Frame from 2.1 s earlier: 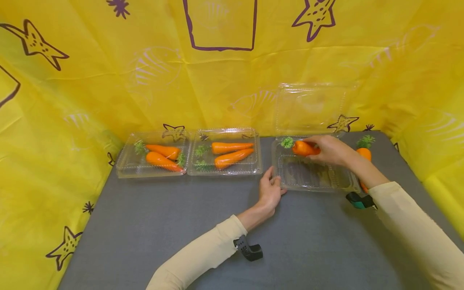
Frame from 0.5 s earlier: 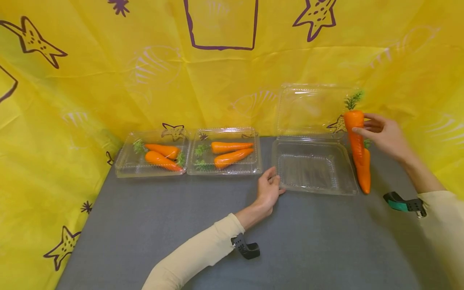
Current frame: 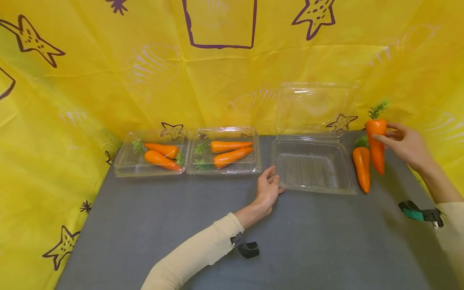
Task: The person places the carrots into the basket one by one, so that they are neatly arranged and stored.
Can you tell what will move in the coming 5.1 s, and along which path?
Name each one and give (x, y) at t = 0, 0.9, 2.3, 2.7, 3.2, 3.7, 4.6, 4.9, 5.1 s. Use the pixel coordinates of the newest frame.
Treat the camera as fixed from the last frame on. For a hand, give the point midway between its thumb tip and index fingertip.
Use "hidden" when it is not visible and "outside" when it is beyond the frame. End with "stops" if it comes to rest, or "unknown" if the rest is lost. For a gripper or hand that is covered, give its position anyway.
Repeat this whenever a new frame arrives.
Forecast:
orange toy carrot: (377, 142) (381, 170) (370, 167) (372, 168) (376, 168) stops
clear plastic clamshell container: (314, 155) (314, 155) (314, 158) (314, 160) (316, 162) (319, 174) (319, 176) (320, 178) (320, 180)
left hand: (275, 172) (275, 172) (276, 174) (276, 175) (277, 175) (278, 177) (280, 180) (280, 184) (282, 187)
right hand: (381, 129) (385, 161) (372, 156) (376, 156) (379, 156) stops

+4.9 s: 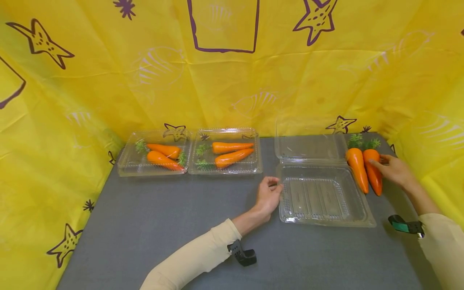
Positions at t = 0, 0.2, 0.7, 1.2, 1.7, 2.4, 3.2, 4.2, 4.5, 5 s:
left hand: (281, 185) (282, 187) (282, 189) (281, 188) (282, 188) (275, 187) (236, 189) (197, 171) stops
right hand: (378, 159) (378, 159) (378, 158) (380, 158) (381, 159) (388, 154) (357, 142) (284, 160) (272, 162) (263, 159)

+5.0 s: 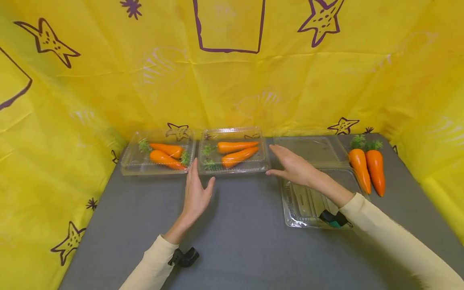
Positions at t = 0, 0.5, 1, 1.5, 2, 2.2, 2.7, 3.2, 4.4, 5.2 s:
left hand: (201, 169) (201, 166) (200, 168) (200, 164) (198, 162) (199, 163) (197, 163) (195, 162) (198, 160) (198, 158)

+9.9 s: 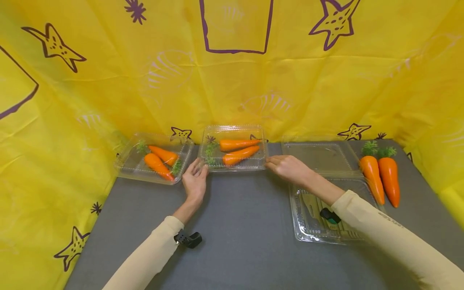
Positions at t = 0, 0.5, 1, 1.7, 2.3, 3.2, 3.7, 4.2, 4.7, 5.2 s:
left hand: (199, 162) (199, 162) (198, 163) (198, 161) (199, 161) (199, 159) (200, 160) (200, 161) (198, 167) (198, 173)
right hand: (268, 165) (268, 162) (265, 170) (265, 169) (266, 166) (268, 162) (267, 160) (269, 155) (273, 138) (275, 111)

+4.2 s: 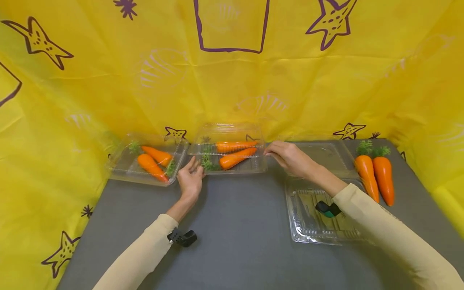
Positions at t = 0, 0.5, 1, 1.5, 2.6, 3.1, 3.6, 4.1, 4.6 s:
clear plastic clamshell container with two carrots: (229, 151) (232, 156) (232, 156) (234, 162) (237, 174) (240, 179) (242, 187) (244, 190) (243, 191)
left hand: (194, 161) (192, 168) (192, 174) (189, 187) (192, 200) (197, 205) (199, 211) (199, 214) (200, 215)
right hand: (264, 156) (269, 139) (271, 112) (274, 97) (271, 112) (269, 118) (269, 126) (271, 131) (272, 134)

